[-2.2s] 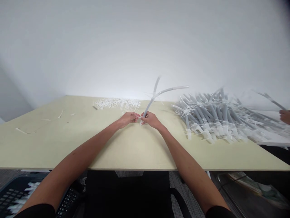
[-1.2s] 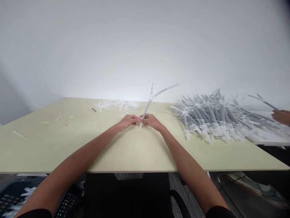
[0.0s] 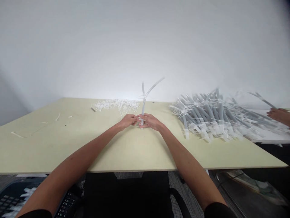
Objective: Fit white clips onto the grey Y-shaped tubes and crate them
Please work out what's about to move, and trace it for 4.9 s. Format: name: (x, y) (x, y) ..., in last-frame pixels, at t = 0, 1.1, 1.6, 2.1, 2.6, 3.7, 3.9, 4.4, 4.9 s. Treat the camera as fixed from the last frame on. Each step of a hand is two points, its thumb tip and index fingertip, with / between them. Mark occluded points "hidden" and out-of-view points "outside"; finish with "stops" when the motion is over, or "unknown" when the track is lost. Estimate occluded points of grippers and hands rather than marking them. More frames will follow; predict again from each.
grey Y-shaped tube: (144, 101) (141, 100) (144, 99) (147, 101) (149, 103) (149, 104) (147, 103) (149, 102) (154, 105)
white zip tie clip: (140, 119) (138, 118) (140, 118) (138, 114) stops
left hand: (140, 118)/(138, 121) (136, 119)/(135, 119) (140, 117)/(138, 118) (137, 113)/(138, 118) (139, 114)/(140, 119) (139, 114)/(139, 119) (140, 114)/(138, 116) stops
right hand: (140, 117)/(139, 117) (141, 118)/(140, 119) (141, 114)/(139, 116) (142, 112)/(140, 109) (141, 115)/(138, 112) (141, 115)/(138, 112) (143, 110)/(144, 106) (143, 110)/(141, 110) (142, 112)/(142, 112)

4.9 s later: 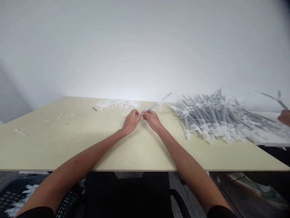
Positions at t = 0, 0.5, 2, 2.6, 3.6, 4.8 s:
grey Y-shaped tube: (155, 105) (155, 104) (153, 98) (148, 104) (158, 104) (160, 106)
white zip tie clip: (141, 114) (140, 113) (141, 115) (147, 112) (142, 112) (142, 112)
left hand: (141, 115)/(140, 115) (140, 114)/(139, 117) (139, 113)/(139, 114) (148, 121)/(150, 112) (141, 114)/(141, 113) (140, 112)/(141, 115)
right hand: (143, 112)/(143, 112) (143, 112)/(143, 112) (142, 114)/(143, 110) (149, 108)/(145, 103) (145, 110)/(145, 108) (146, 110)/(146, 110)

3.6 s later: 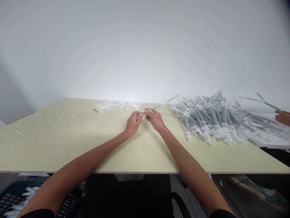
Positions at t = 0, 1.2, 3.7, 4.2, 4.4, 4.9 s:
grey Y-shaped tube: (158, 106) (160, 108) (154, 110) (156, 99) (160, 99) (152, 99)
white zip tie clip: (143, 114) (143, 114) (156, 115) (148, 113) (149, 115) (144, 117)
left hand: (142, 116)/(142, 115) (141, 114)/(141, 117) (160, 124)/(162, 116) (138, 116)/(140, 110) (125, 117)/(127, 114) (122, 116)/(123, 116)

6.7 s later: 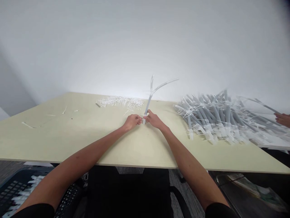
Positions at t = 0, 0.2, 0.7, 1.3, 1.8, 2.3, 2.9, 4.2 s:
left hand: (141, 119)/(142, 121) (141, 119)/(143, 121) (149, 124)/(143, 121) (145, 121)/(143, 120) (142, 119)/(142, 120) stops

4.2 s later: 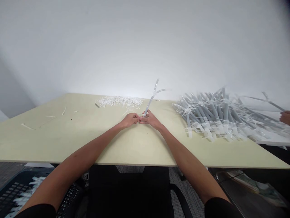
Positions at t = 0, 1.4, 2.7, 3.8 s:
grey Y-shaped tube: (152, 98) (154, 97) (158, 98) (157, 103)
right hand: (140, 119)/(144, 114) (143, 113)/(145, 113) (144, 111)/(144, 111) (146, 109)/(145, 110)

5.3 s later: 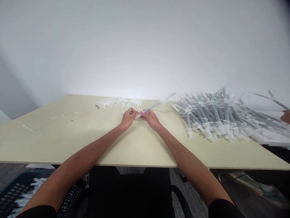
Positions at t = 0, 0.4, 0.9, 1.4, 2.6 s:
grey Y-shaped tube: (157, 104) (160, 105) (159, 105) (159, 104) (149, 105)
white zip tie clip: (139, 113) (139, 113) (140, 113) (140, 113) (149, 109)
left hand: (138, 112)/(136, 114) (139, 112)/(138, 113) (141, 114)/(139, 116) (140, 114)/(139, 116) (131, 109)/(134, 116)
right hand: (142, 113)/(143, 111) (143, 112)/(144, 111) (143, 112)/(144, 111) (143, 112)/(144, 111) (150, 105)/(147, 104)

